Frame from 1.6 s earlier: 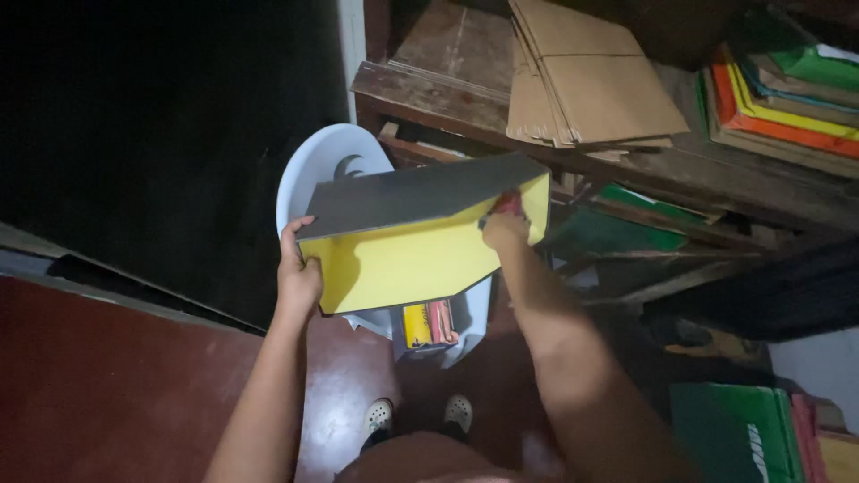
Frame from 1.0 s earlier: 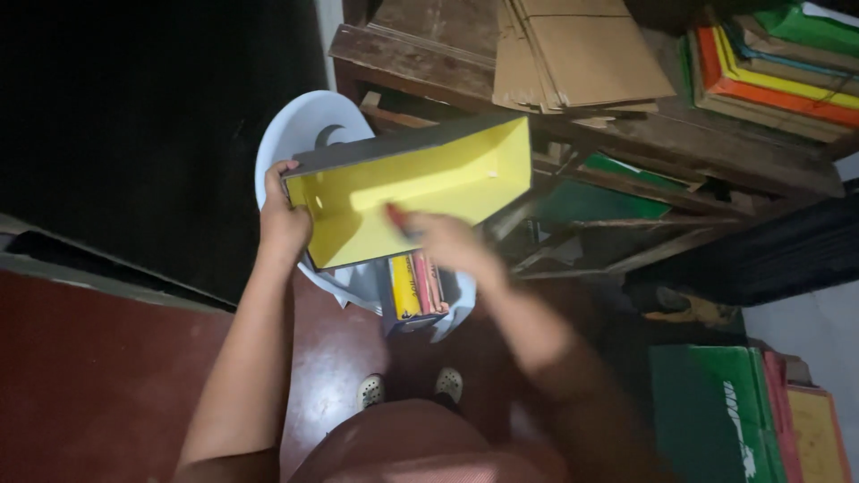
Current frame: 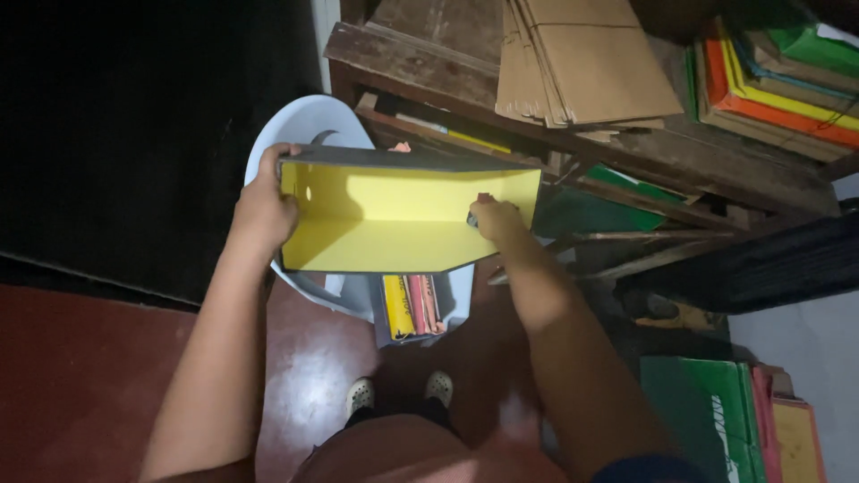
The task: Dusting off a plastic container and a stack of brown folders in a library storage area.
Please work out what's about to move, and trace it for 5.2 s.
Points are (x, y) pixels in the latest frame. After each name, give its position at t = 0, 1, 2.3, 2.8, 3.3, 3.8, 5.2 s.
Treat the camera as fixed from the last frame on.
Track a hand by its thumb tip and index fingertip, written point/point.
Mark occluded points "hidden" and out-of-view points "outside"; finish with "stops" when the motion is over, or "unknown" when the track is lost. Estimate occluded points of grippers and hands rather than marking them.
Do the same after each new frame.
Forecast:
red and gray dusting cloth: (481, 209) (498, 202) (438, 185) (330, 233) (434, 198) (486, 198) (417, 238)
left hand: (285, 197)/(293, 149) (284, 194)/(291, 148) (283, 189)/(276, 158) (281, 202)/(280, 175) (288, 206)/(287, 175) (287, 206)/(285, 177) (272, 220)/(266, 192)
right hand: (483, 216)/(476, 214) (501, 202)/(502, 203) (459, 207)/(438, 202) (371, 263)/(346, 251) (448, 232)/(431, 201) (482, 214)/(494, 187) (425, 257)/(422, 257)

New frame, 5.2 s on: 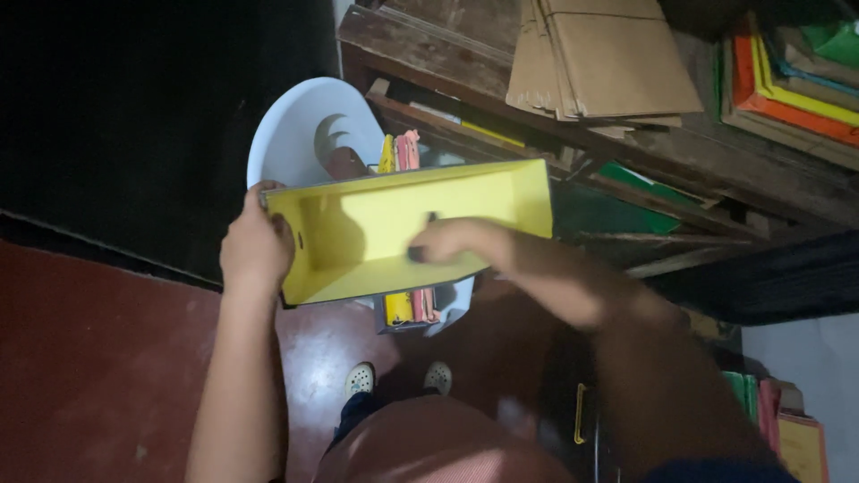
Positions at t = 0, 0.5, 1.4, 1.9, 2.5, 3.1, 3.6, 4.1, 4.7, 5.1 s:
gray file box with yellow interior: (407, 231) (419, 220) (404, 197) (390, 131) (392, 174) (402, 177) (401, 177) (412, 179) (422, 191) (414, 193)
red and gray dusting cloth: (424, 241) (375, 271) (489, 270) hidden hidden hidden (351, 293) (410, 226) (350, 290) (451, 189)
left hand: (275, 222)/(271, 192) (291, 201)/(285, 164) (291, 198)/(234, 185) (393, 210)/(341, 150) (366, 232)/(336, 170) (370, 225)/(344, 162) (319, 254)/(332, 215) (308, 237)/(332, 202) (327, 223)/(367, 195) (321, 220)/(366, 189)
right hand: (431, 262)/(428, 261) (390, 286)/(360, 267) (488, 284)/(489, 271) (412, 272)/(408, 241) (448, 287)/(460, 297) (447, 297)/(451, 306) (335, 320)/(341, 298) (412, 286)/(417, 251) (356, 283)/(350, 288) (451, 190)/(461, 191)

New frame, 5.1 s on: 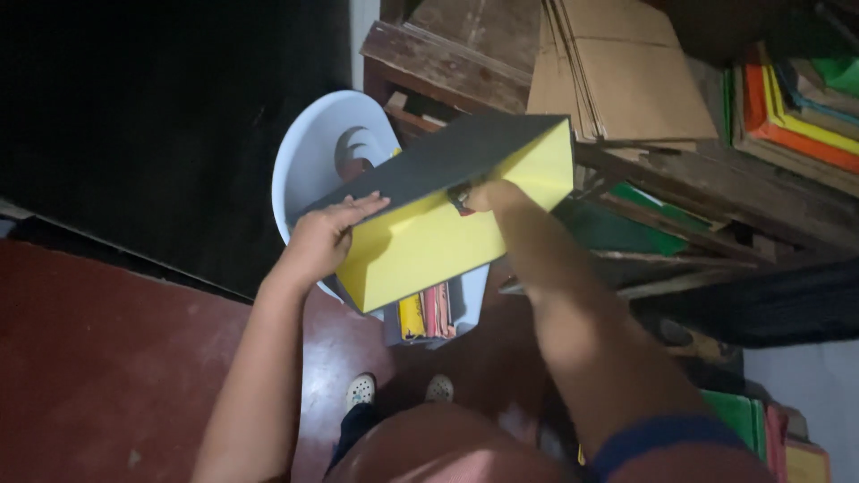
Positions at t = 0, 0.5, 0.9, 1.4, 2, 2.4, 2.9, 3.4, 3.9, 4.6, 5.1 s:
gray file box with yellow interior: (436, 208) (438, 206) (442, 196) (426, 209) (441, 199) (403, 206) (434, 242) (429, 256) (415, 250) (421, 251) (431, 240)
red and gray dusting cloth: (463, 200) (384, 234) (417, 221) (400, 247) (374, 286) (570, 198) (396, 243) (389, 236) (491, 142) (482, 236) (415, 281)
left hand: (343, 231)/(389, 202) (334, 236)/(382, 206) (337, 236)/(371, 202) (341, 250)/(386, 214) (335, 249)/(369, 208) (308, 228)/(312, 186) (335, 270)/(340, 245) (345, 277)/(328, 275) (326, 261)/(328, 274) (314, 255)/(318, 274) (315, 245)/(308, 250)
right hand: (463, 201)/(473, 201) (362, 270)/(374, 273) (422, 238)/(428, 225) (418, 234)/(417, 234) (400, 308)/(388, 299) (547, 220)/(599, 177) (394, 283)/(377, 244) (370, 273)/(374, 232) (467, 155)/(495, 131) (472, 247)/(480, 221) (394, 323)/(401, 275)

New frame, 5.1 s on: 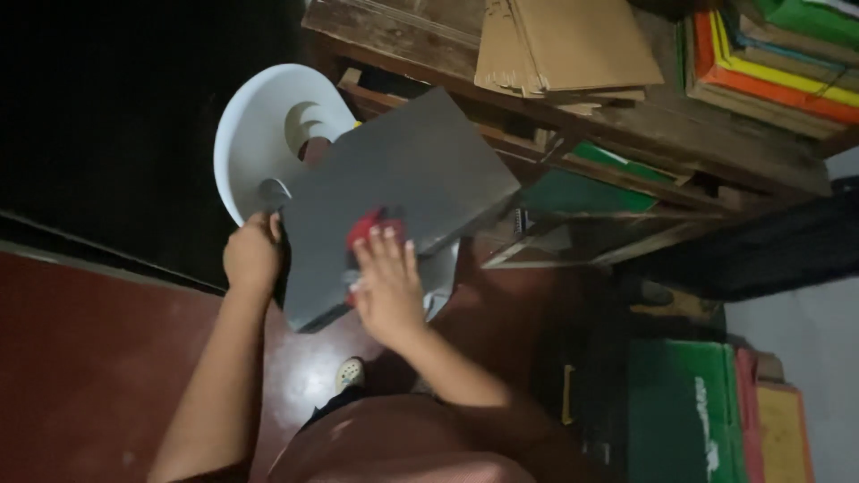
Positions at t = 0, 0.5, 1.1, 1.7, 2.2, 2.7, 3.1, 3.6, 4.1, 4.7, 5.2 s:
gray file box with yellow interior: (392, 208) (383, 211) (364, 211) (377, 223) (452, 130) (450, 157) (452, 165) (523, 248) (492, 277) (389, 257) (394, 260)
red and gray dusting cloth: (373, 244) (492, 189) (401, 278) (500, 205) (547, 58) (421, 164) (456, 136) (617, 109) (451, 174) (429, 209) (325, 216)
left hand: (276, 218)/(270, 226) (264, 220)/(262, 205) (413, 151)/(398, 115) (467, 132)/(408, 137) outside/(373, 50) (360, 56)/(380, 88) (355, 73)/(370, 101) (449, 117)/(457, 138) (424, 216)/(429, 190) (261, 189)/(275, 202) (264, 190)/(278, 214)
right hand: (357, 286)/(359, 238) (478, 211)/(492, 177) (389, 295)/(381, 264) (484, 209)/(512, 163) (543, 95)/(554, 22) (451, 239)/(407, 161) (474, 216)/(436, 140) (616, 128)/(587, 142) (445, 170)/(463, 192) (411, 237)/(424, 201) (311, 262)/(311, 210)

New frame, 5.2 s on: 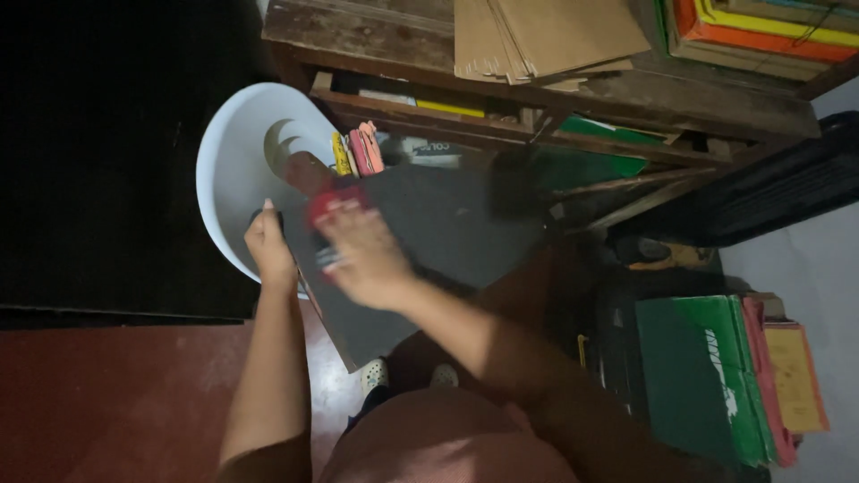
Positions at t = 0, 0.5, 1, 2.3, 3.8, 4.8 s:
gray file box with yellow interior: (409, 255) (403, 246) (420, 228) (420, 234) (449, 236) (432, 234)
red and gray dusting cloth: (336, 221) (520, 190) (377, 288) (527, 190) (483, 309) (502, 227)
left hand: (266, 203)/(285, 225) (266, 204)/(278, 220) (389, 228)/(378, 176) (406, 250)/(377, 192) (452, 249)/(408, 207) (438, 245)/(399, 202)
right hand: (328, 270)/(320, 217) (512, 186)/(511, 185) (382, 331)/(362, 285) (522, 165)/(511, 178) (507, 275)/(500, 282) (473, 244)/(500, 217)

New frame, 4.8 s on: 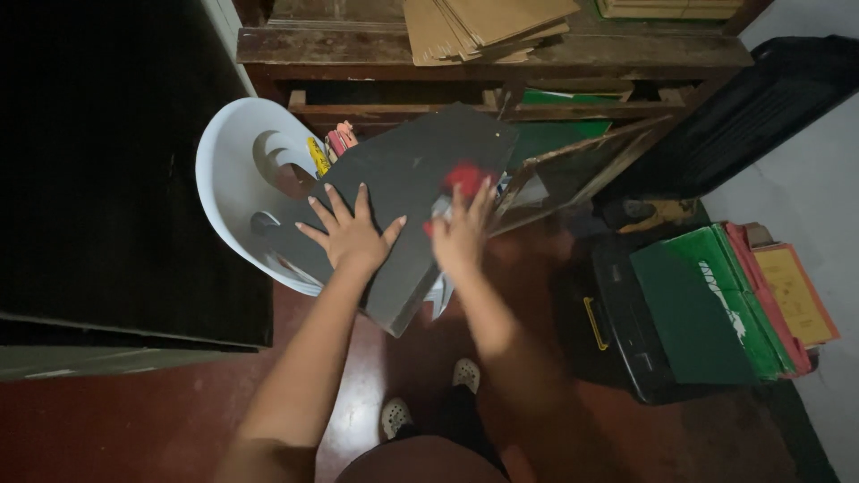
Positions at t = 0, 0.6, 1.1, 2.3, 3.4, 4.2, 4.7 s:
gray file box with yellow interior: (396, 212) (409, 219) (406, 221) (336, 42) (309, 45) (326, 79) (335, 75)
red and gray dusting cloth: (459, 195) (394, 198) (388, 220) (410, 89) (403, 97) (397, 75) (407, 57)
left hand: (402, 220)/(360, 188) (328, 218)/(300, 223) (304, 205)/(285, 224) (339, 105)/(327, 124) (306, 103)/(290, 88) (385, 139)/(388, 112) (364, 232)/(350, 226)
right hand: (436, 215)/(456, 186) (395, 229)/(379, 190) (405, 264)/(378, 227) (410, 66)/(408, 66) (397, 85)/(393, 89) (365, 33)/(402, 39) (382, 35)/(398, 38)

